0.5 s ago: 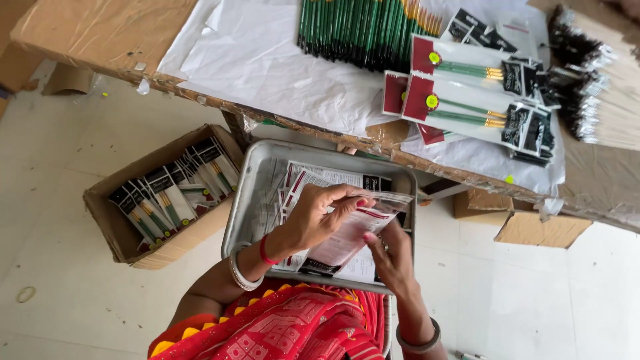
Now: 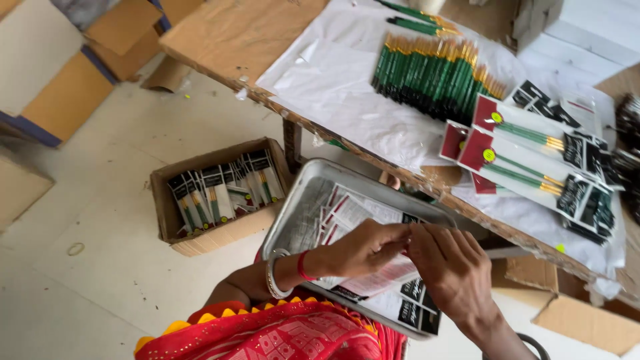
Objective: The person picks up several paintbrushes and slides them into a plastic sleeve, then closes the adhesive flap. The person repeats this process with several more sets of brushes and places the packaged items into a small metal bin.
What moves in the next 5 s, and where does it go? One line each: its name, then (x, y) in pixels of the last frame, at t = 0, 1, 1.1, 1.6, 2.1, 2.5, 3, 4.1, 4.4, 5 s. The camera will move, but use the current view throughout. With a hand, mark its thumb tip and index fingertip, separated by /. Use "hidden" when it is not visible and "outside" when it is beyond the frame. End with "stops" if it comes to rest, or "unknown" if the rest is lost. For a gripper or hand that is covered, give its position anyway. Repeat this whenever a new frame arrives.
plastic packet of green paintbrushes: (382, 272) (383, 271) (383, 271) (377, 266) (534, 165) (528, 153) stops
plastic packet of green paintbrushes: hidden (397, 224) (397, 224) (397, 224) (397, 224) (380, 228) (404, 219) (417, 274) (407, 269) (383, 267)
left hand: (405, 250)/(418, 240) (378, 247)/(388, 242) (373, 247)/(385, 245) (367, 247)/(367, 241) (337, 233)/(343, 235) (324, 232)/(330, 234) (300, 197)/(303, 190) (415, 260)/(425, 251) (395, 258)/(413, 249) (376, 246)/(380, 240)
right hand: (411, 246)/(413, 226) (429, 258)/(429, 259) (429, 260)/(427, 261) (403, 258)/(417, 244) (539, 194)/(543, 185) (381, 238)/(386, 223) (397, 248)/(412, 241) (425, 254)/(427, 238) (507, 276)/(505, 268) (417, 260)/(418, 258)

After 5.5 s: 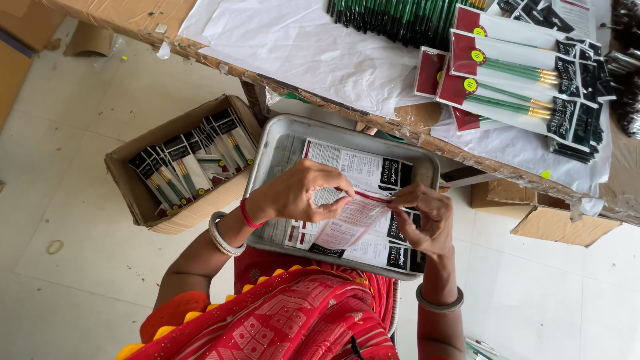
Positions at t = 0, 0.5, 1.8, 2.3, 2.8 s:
plastic packet of green paintbrushes: (350, 222) (535, 267) (511, 27) stops
plastic packet of green paintbrushes: (384, 224) (384, 224) (370, 212) (392, 221) (366, 228)
left hand: (342, 204)/(350, 197) (319, 185)/(322, 184) (385, 187)/(398, 178) (390, 213)/(407, 194) (373, 195)/(387, 166)
right hand: (397, 210)/(391, 209) (452, 215)/(450, 208) (412, 214)/(436, 198) (415, 190)/(419, 181) (420, 211)/(419, 195)

